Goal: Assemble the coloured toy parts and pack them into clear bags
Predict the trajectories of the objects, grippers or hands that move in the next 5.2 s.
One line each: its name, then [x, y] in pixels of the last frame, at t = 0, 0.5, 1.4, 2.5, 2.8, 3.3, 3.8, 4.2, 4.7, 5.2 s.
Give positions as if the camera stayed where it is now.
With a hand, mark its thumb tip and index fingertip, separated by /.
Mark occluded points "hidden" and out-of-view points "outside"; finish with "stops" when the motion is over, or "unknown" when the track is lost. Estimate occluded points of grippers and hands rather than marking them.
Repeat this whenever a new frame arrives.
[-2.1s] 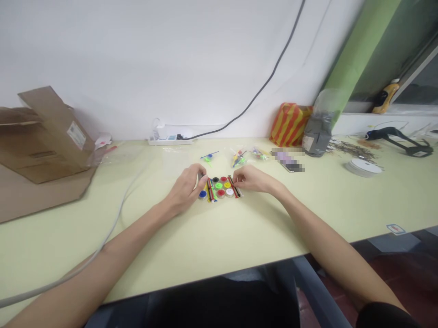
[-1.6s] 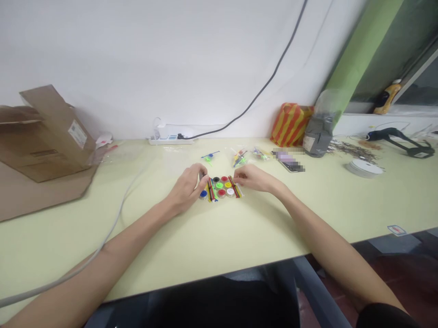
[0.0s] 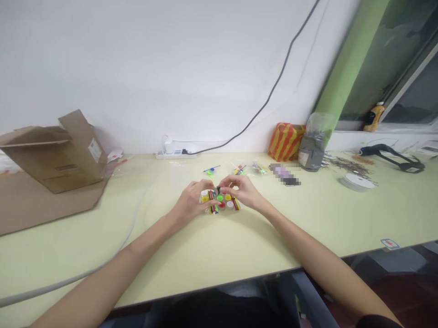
black toy wheel: [218, 190] [240, 186] stops
green toy stick: [209, 173] [209, 173] [209, 173] [208, 179] [211, 186] [213, 193] [221, 187] [236, 172] [253, 187] [249, 184]
green toy wheel: [209, 173] [209, 173] [209, 173] [210, 181] [211, 188] [211, 193] [213, 195] [205, 190] stops
left hand: [219, 200]/[214, 189] [189, 188]/[199, 180] [190, 191]/[195, 184] [207, 187]/[208, 175] [215, 192]/[215, 189] [215, 195]/[212, 196] [215, 196]/[217, 199] [210, 190]/[210, 194] stops
right hand: [220, 189]/[220, 188] [245, 187]/[240, 189] [243, 184]/[239, 186] [211, 183]/[211, 183] [214, 186]/[213, 193] [217, 195]/[218, 196] [219, 190]/[223, 190] [234, 173]/[235, 182] [252, 181]/[253, 185] [255, 188]/[252, 189]

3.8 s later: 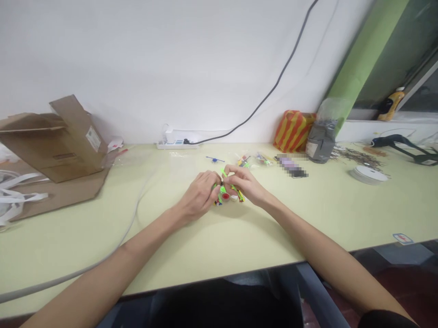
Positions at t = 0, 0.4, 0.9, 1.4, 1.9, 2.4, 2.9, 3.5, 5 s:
green toy stick: [225, 178] [240, 162] [256, 179] [253, 175] [249, 171] [244, 167] [243, 189] stops
green toy wheel: [216, 186] [208, 180] [206, 180] [208, 180] [209, 181] [209, 181] [209, 182] [210, 183] [247, 186]
left hand: [219, 186]/[220, 190] [213, 181]/[213, 184] [212, 181]/[213, 184] [213, 182]/[213, 185] [214, 183]/[213, 186] [214, 183]/[213, 186] [214, 183]/[213, 186] [214, 183]/[213, 186] [205, 180]/[210, 170]
right hand: [223, 180]/[227, 181] [239, 163]/[239, 173] [256, 172]/[257, 177] [259, 180]/[255, 180] [260, 177]/[256, 177] [247, 174]/[247, 176] [240, 184]/[239, 186] [239, 187]/[239, 189] [250, 186]/[251, 187]

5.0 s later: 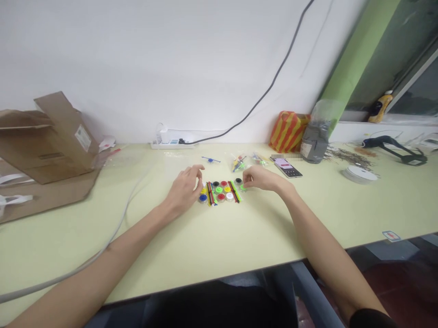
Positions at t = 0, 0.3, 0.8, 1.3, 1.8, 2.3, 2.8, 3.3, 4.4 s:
blue toy stick: [211, 159] [211, 159] [211, 159] [211, 159] [208, 160] [207, 179] [224, 168] [245, 168] [236, 186]
blue toy wheel: [210, 160] [210, 160] [210, 160] [210, 160] [208, 160] [206, 181] stops
left hand: [201, 181]/[206, 171] [201, 180]/[206, 172] [201, 181]/[206, 172] [201, 181]/[206, 173] [194, 181]/[201, 173] [212, 184]/[213, 177] [210, 185]/[210, 188] [209, 183]/[207, 185] [210, 184]/[208, 185]
right hand: [246, 187]/[246, 187] [245, 186]/[246, 187] [249, 180]/[245, 183] [246, 172]/[242, 174] [209, 161]/[207, 160] [210, 178]/[214, 179] [222, 174]/[227, 177] [246, 172]/[250, 175] [236, 183]/[236, 185]

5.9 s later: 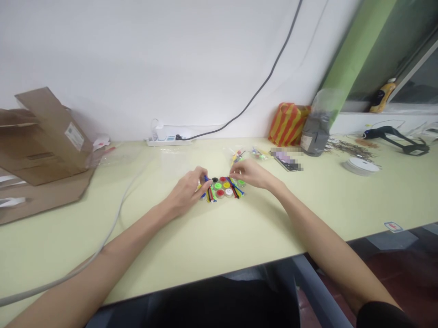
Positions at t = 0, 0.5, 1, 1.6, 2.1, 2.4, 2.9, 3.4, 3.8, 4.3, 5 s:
blue toy wheel: [205, 179] [208, 180] [253, 182] [244, 188] stops
left hand: [210, 182]/[207, 180] [214, 186]/[209, 178] [202, 174]/[202, 176] [202, 173]/[200, 183] [202, 173]/[200, 184] [202, 173]/[201, 184] [202, 174]/[201, 185] [202, 174]/[201, 185] [202, 174]/[201, 185] [188, 176]/[193, 169] [190, 180]/[188, 170]
right hand: [231, 176]/[232, 179] [209, 182]/[211, 184] [254, 185]/[259, 186] [249, 193]/[251, 190] [254, 189]/[252, 186] [254, 185]/[249, 185] [251, 184]/[247, 185] [255, 189]/[252, 187] [252, 193]/[252, 188] [251, 166]/[243, 158] [248, 169]/[239, 166]

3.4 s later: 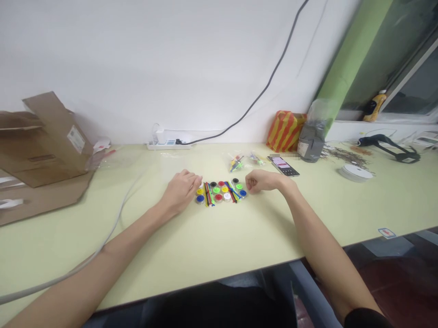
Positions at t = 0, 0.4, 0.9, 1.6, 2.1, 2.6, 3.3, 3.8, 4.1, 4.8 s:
clear plastic bag: [237, 162] [237, 162] [238, 162] [232, 163] [236, 162] [235, 161] [239, 158] [251, 150] [265, 142] [204, 155]
bunch of coloured toy parts: [237, 163] [237, 163] [238, 163] [234, 164] [236, 162] [230, 164] [227, 165] stops
left hand: [202, 178]/[200, 189] [202, 178]/[200, 189] [187, 180]/[192, 173] [189, 184]/[187, 174] stops
right hand: [253, 194]/[250, 192] [250, 198]/[250, 193] [249, 171]/[241, 163] [247, 174]/[237, 171] [245, 160]/[238, 160] [248, 155]/[239, 153] [256, 146]/[248, 144] [270, 140]/[262, 138] [286, 135]/[275, 135] [219, 171]/[216, 156]

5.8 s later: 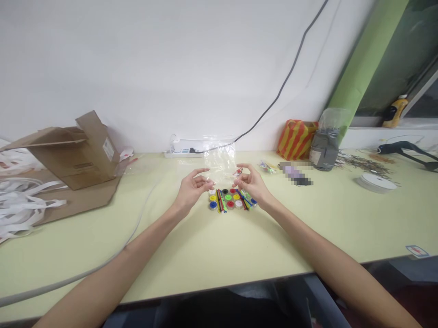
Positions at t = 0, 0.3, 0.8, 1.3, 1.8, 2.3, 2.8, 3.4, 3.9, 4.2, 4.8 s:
clear plastic bag: [220, 161] [221, 167] [216, 165] [212, 166] [187, 169] [192, 174] stops
blue toy stick with wheel: [245, 178] [245, 178] [245, 178] [245, 178] [245, 178] [245, 178] [254, 170] [221, 183] [224, 183] [224, 188] [226, 184]
left hand: [216, 184]/[211, 170] [215, 183]/[212, 179] [206, 174]/[213, 176] [201, 171]/[205, 174] [177, 172]/[174, 174] [191, 178]/[194, 173] [190, 182]/[195, 177] [221, 188]/[222, 180] [224, 193]/[220, 193] [224, 193]/[224, 191] [224, 192]/[221, 187]
right hand: [233, 181]/[236, 168] [236, 180]/[238, 167] [233, 185]/[233, 169] [235, 183]/[235, 167] [257, 174]/[253, 169] [247, 177]/[245, 178] [260, 167]/[253, 170] [228, 187]/[227, 183] [222, 189]/[222, 188] [223, 189]/[225, 191] [226, 187]/[229, 187]

